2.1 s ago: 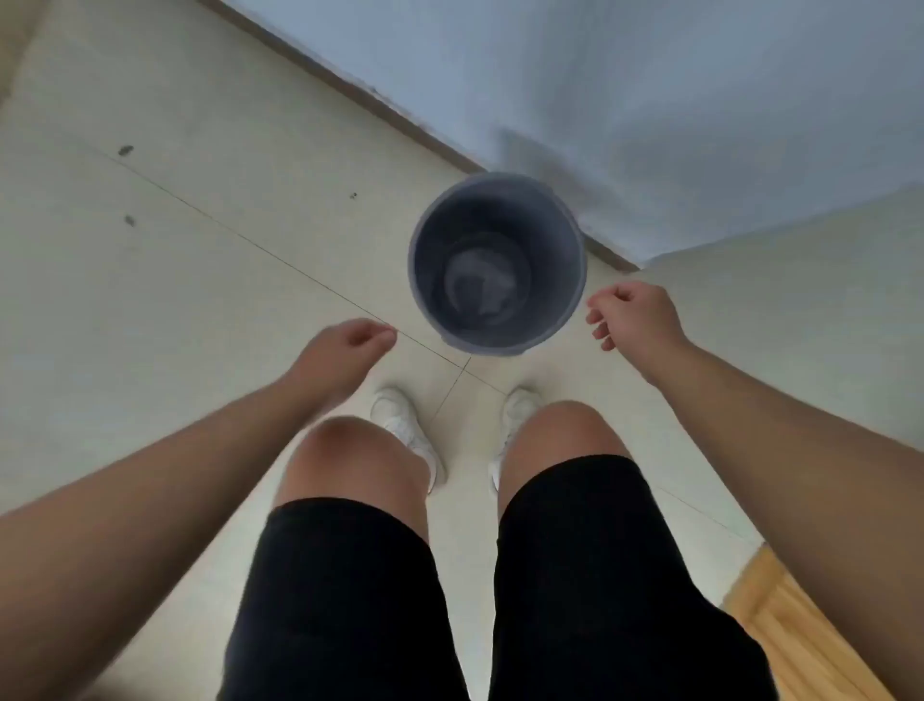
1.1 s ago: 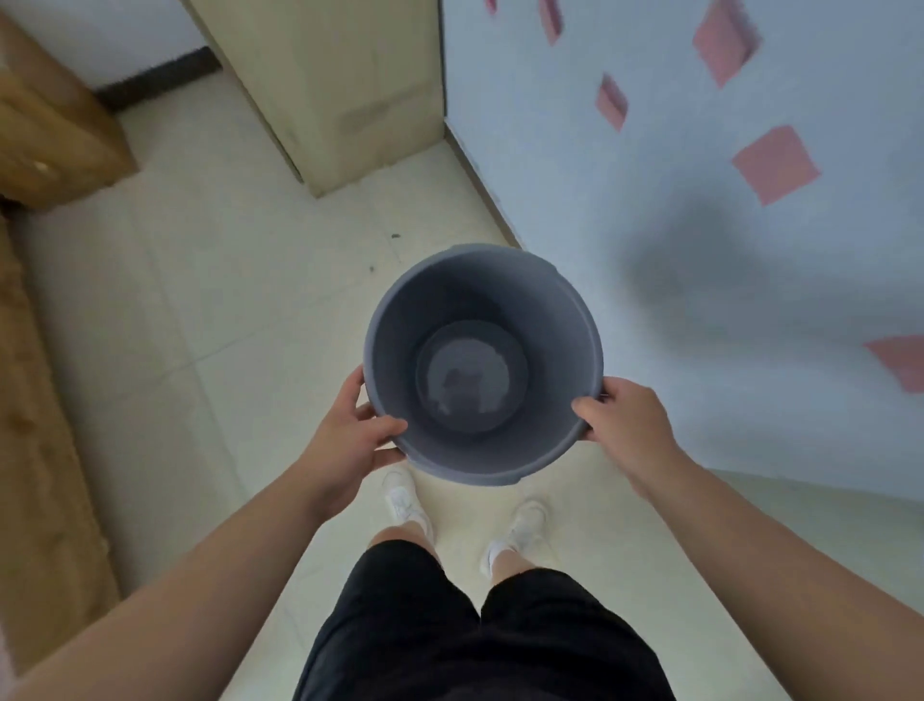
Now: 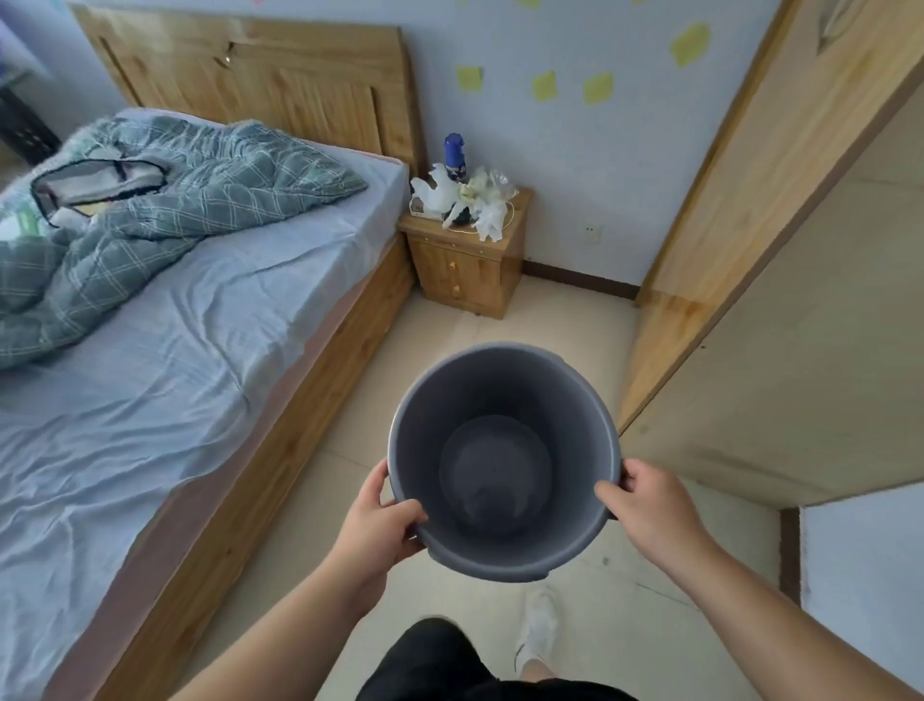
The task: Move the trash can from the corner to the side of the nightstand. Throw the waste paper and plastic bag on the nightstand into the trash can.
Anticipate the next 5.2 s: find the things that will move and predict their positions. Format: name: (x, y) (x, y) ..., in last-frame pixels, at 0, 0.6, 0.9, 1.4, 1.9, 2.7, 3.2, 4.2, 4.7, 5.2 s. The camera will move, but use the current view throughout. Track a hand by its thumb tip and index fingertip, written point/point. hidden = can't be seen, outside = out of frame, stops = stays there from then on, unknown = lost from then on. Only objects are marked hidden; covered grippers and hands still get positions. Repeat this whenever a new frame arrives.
gray plastic trash can: (504, 461) (452, 303) (447, 238) (437, 208) (432, 295) stops
clear plastic bag: hidden (502, 186) (502, 186) (502, 186) (502, 186) (502, 186) (502, 186) (491, 162) (441, 214) (432, 278)
small crumpled yellow paper: hidden (467, 193) (467, 193) (467, 193) (467, 193) (467, 193) (467, 193) (465, 187) (433, 277) (430, 329)
left hand: (429, 519)/(410, 457) (399, 355)/(391, 313) (403, 276)/(390, 250) (409, 243)/(403, 223) (410, 325)/(405, 311) (401, 287)/(402, 291) (455, 208)/(455, 212) (464, 174)/(460, 168) (428, 259)/(420, 257) (422, 307)/(420, 314)
right hand: (604, 491)/(610, 502) (523, 310)/(531, 312) (509, 248)/(515, 250) (487, 212)/(490, 212) (467, 297)/(465, 299) (459, 252)/(460, 255) (487, 177)/(487, 176) (498, 156)/(497, 159) (450, 205)/(449, 204) (429, 269)/(437, 272)

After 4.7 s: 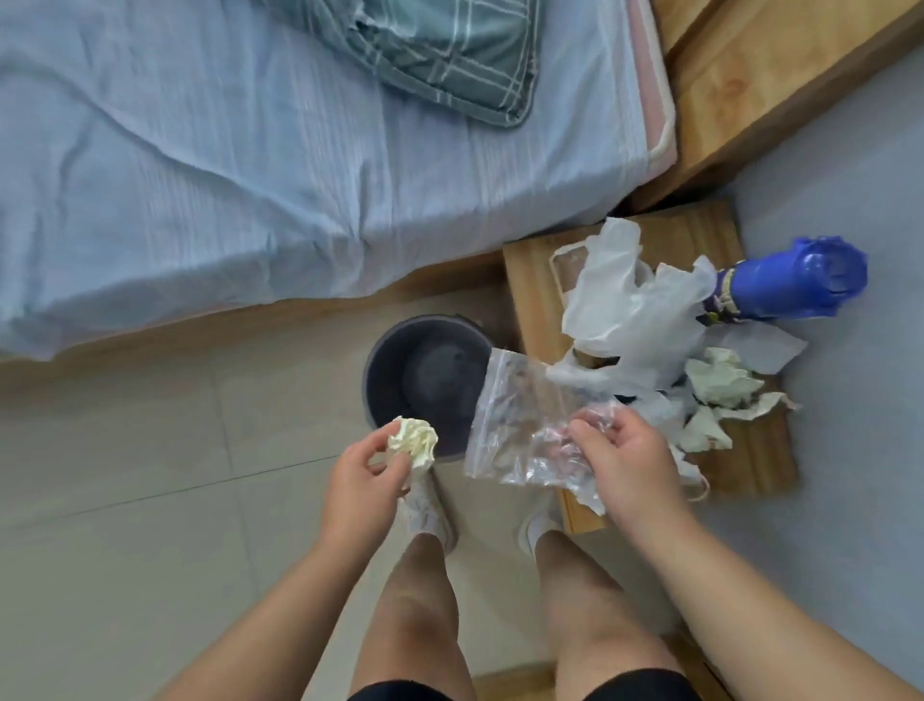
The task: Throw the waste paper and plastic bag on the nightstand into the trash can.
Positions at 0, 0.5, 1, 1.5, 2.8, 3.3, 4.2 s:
clear plastic bag: (527, 422) (453, 394) (453, 356) hidden hidden hidden hidden
small crumpled yellow paper: (413, 442) (396, 416) (423, 385) (423, 385) (423, 385) (423, 385) hidden
flat white tissue: (602, 278) (602, 278) (602, 278) (610, 276) (378, 385) (389, 407) hidden
wrinkled white tissue: (664, 311) (664, 311) (664, 311) (663, 310) (512, 380) (450, 391) (509, 396)
left hand: (403, 453)/(404, 423) (383, 417)/(380, 413) (426, 393)/(433, 398) (603, 291)/(563, 275) (352, 410)/(369, 399) (372, 412)/(385, 407) (606, 432)/(585, 414)
right hand: (573, 426)/(571, 427) (462, 380)/(476, 387) (502, 395)/(500, 398) (644, 330)/(700, 310) (519, 379)/(509, 385) (455, 392)/(458, 392) (658, 477)/(685, 443)

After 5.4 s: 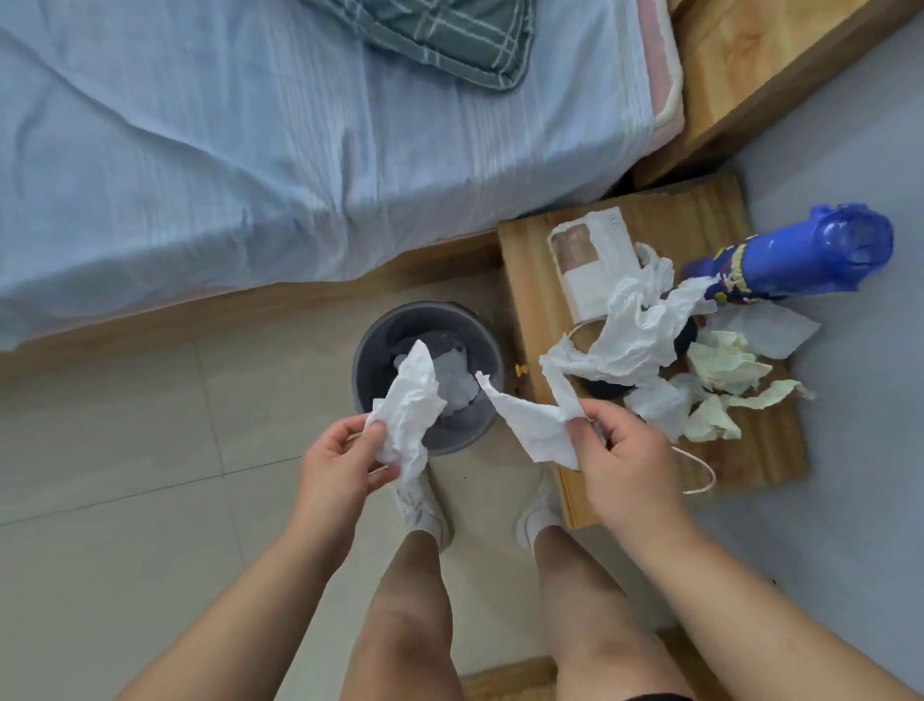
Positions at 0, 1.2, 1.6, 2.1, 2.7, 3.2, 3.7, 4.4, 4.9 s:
folded white tissue: (537, 422) (446, 362) (446, 362) (446, 362) hidden hidden hidden hidden hidden
large crumpled white tissue: (638, 330) (638, 330) (641, 328) (652, 317) (420, 353) (391, 401) (440, 366) hidden hidden
small white tissue: (661, 405) (661, 405) (656, 400) (651, 393) (566, 374) (444, 385) hidden hidden hidden
long white tissue strip: (577, 361) (577, 361) (577, 361) (577, 361) (577, 361) (577, 361) (577, 361) (613, 367) (625, 362)
crumpled pale yellow paper: (726, 361) (726, 361) (726, 361) (726, 361) (726, 361) (726, 361) (726, 361) (713, 357) (754, 345)
left hand: (377, 426)/(388, 426) (458, 376)/(467, 393) (646, 340)/(614, 311) (648, 322)/(649, 329) (409, 367)/(420, 364) (379, 407)/(389, 412) (430, 395)/(437, 387) (620, 380)/(621, 333) (631, 377)/(646, 369)
right hand: (569, 412)/(553, 407) (507, 406)/(499, 398) (676, 402)/(692, 378) (692, 393)/(686, 380) (589, 352)/(585, 348) (455, 373)/(452, 362) (495, 393)/(485, 383) (703, 380)/(757, 329) (760, 351)/(780, 322)

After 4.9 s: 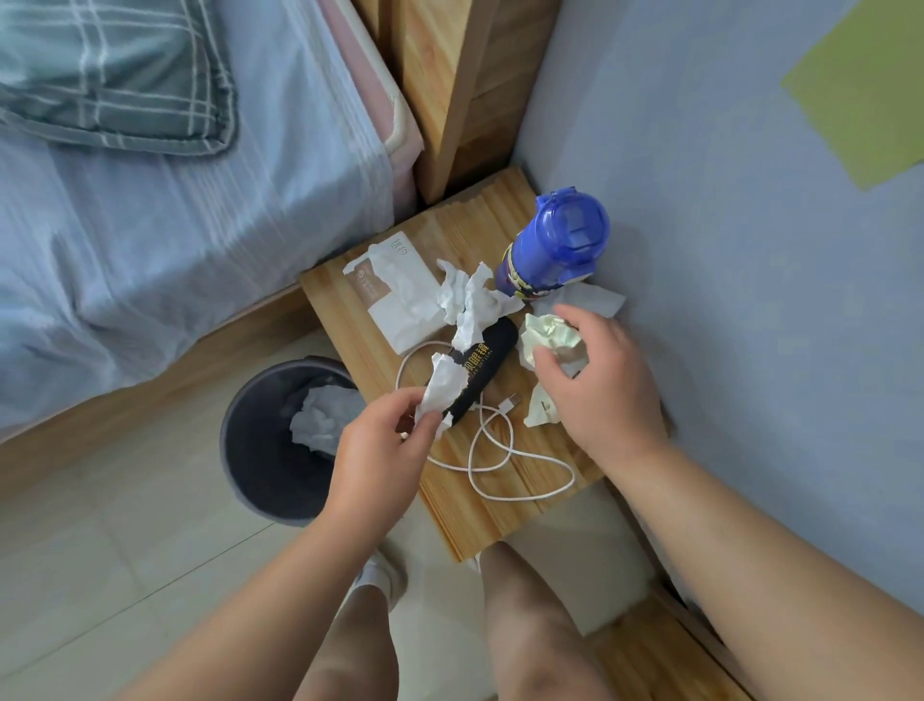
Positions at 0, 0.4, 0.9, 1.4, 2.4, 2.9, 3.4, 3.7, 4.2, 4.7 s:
long white tissue strip: (442, 387) (289, 462) (240, 500) hidden hidden hidden hidden hidden hidden hidden
crumpled pale yellow paper: (550, 338) (393, 419) (294, 446) (294, 427) hidden hidden hidden hidden hidden hidden
crumpled white tissue: (482, 306) (482, 306) (482, 306) (482, 306) (492, 328) (358, 387) (217, 480) (245, 463) hidden hidden
twisted pale yellow paper: (543, 406) (543, 406) (543, 406) (543, 406) (561, 399) (507, 408) (357, 405) (323, 411) stops
small white tissue wad: (452, 290) (452, 290) (452, 290) (452, 290) (452, 290) (452, 290) (452, 290) (452, 290) (452, 290) (479, 280)
broad white tissue: (583, 301) (583, 301) (583, 301) (583, 301) (583, 301) (583, 301) (583, 301) (583, 301) (583, 301) (565, 325)
left hand: (437, 407)/(445, 397) (273, 477)/(284, 474) (217, 492)/(227, 494) (272, 469)/(286, 472) (460, 346)/(484, 338) (313, 407)/(323, 398) (185, 504)/(189, 495) (223, 506)/(216, 482) (343, 421)/(357, 411) (491, 332)/(497, 286)
right hand: (545, 348)/(559, 312) (383, 424)/(397, 383) (273, 458)/(301, 417) (333, 450)/(343, 424) (561, 419)/(574, 408) (483, 443)/(491, 420) (273, 449)/(285, 435) (295, 448)/(320, 420) (434, 416)/(437, 394) (543, 373)/(585, 305)

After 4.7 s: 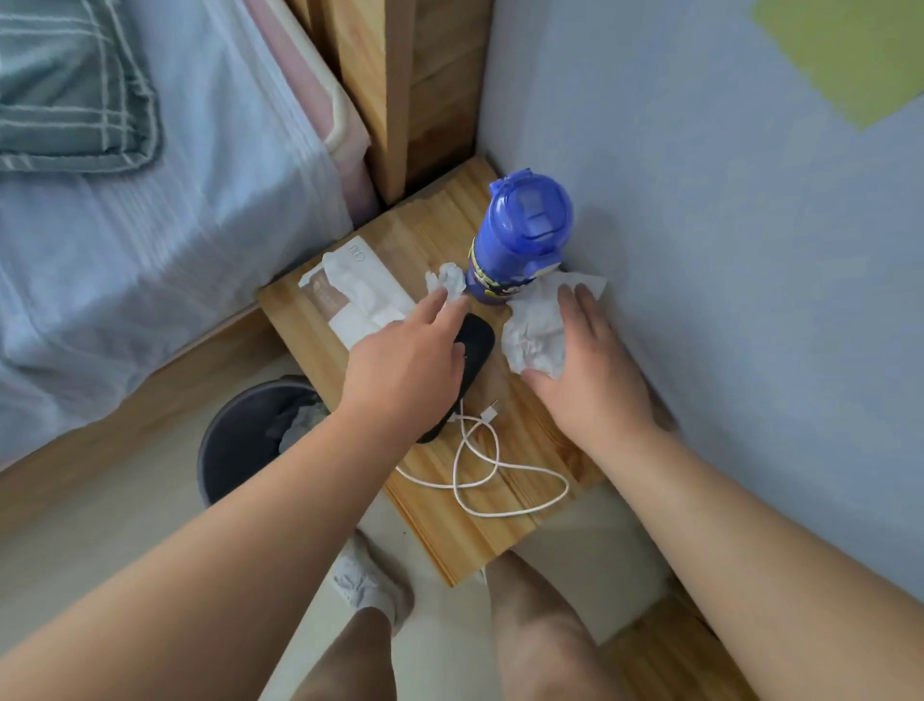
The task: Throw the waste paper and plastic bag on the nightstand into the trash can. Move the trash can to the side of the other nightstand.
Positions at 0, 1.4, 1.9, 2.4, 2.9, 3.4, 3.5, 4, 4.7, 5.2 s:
gray plastic trash can: (267, 441) (267, 441) (267, 441) (289, 464) (9, 676) hidden hidden hidden hidden hidden
small white tissue wad: (446, 280) (234, 522) hidden hidden hidden hidden hidden hidden hidden hidden
broad white tissue: (546, 321) (305, 464) (268, 470) (268, 470) (268, 470) hidden hidden hidden hidden hidden
left hand: (460, 336)/(463, 285) (194, 535)/(203, 533) (172, 537)/(177, 534) (233, 533)/(232, 510) outside unknown
right hand: (524, 375)/(563, 298) (266, 475)/(290, 465) (326, 475)/(346, 453) (360, 465)/(360, 447) (157, 615)/(157, 547) unknown

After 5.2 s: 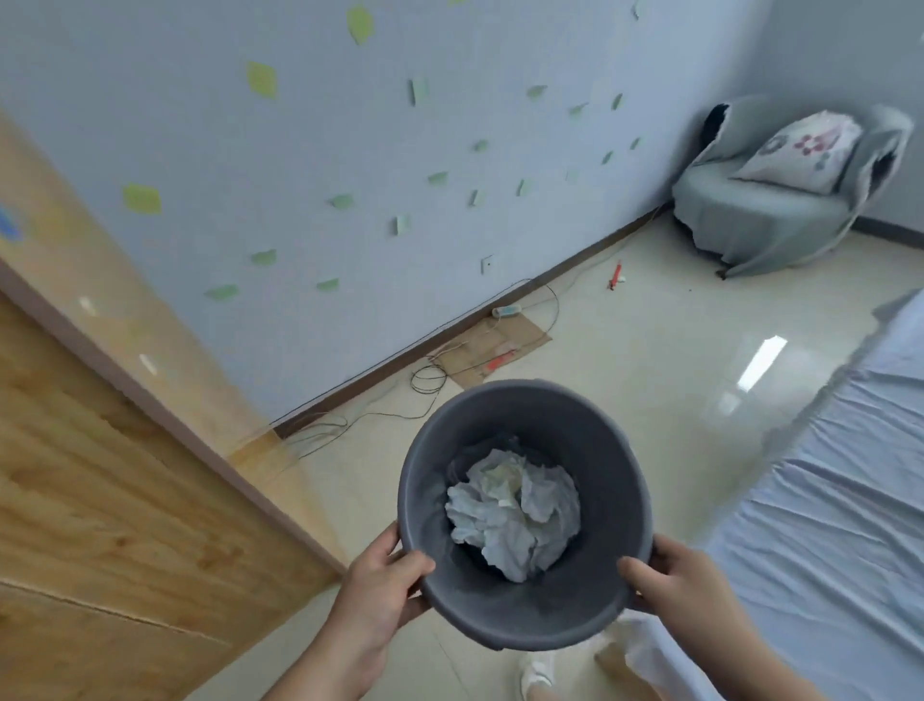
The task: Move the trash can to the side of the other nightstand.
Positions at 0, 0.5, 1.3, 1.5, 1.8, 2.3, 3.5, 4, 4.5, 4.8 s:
gray plastic trash can: (524, 515) (577, 274) (734, 189) (766, 166) (808, 139) (906, 108) outside outside outside outside
left hand: (432, 578)/(443, 534) (517, 297)/(524, 279) (680, 186)/(693, 177) (713, 166)/(726, 159) (753, 145)/(767, 139) (853, 106)/(871, 104) outside outside outside outside
right hand: (622, 575)/(616, 579) (639, 300)/(632, 303) (760, 211)/(756, 215) (794, 182)/(792, 188) (842, 147)/(842, 156) (923, 120)/(921, 127) outside outside outside outside

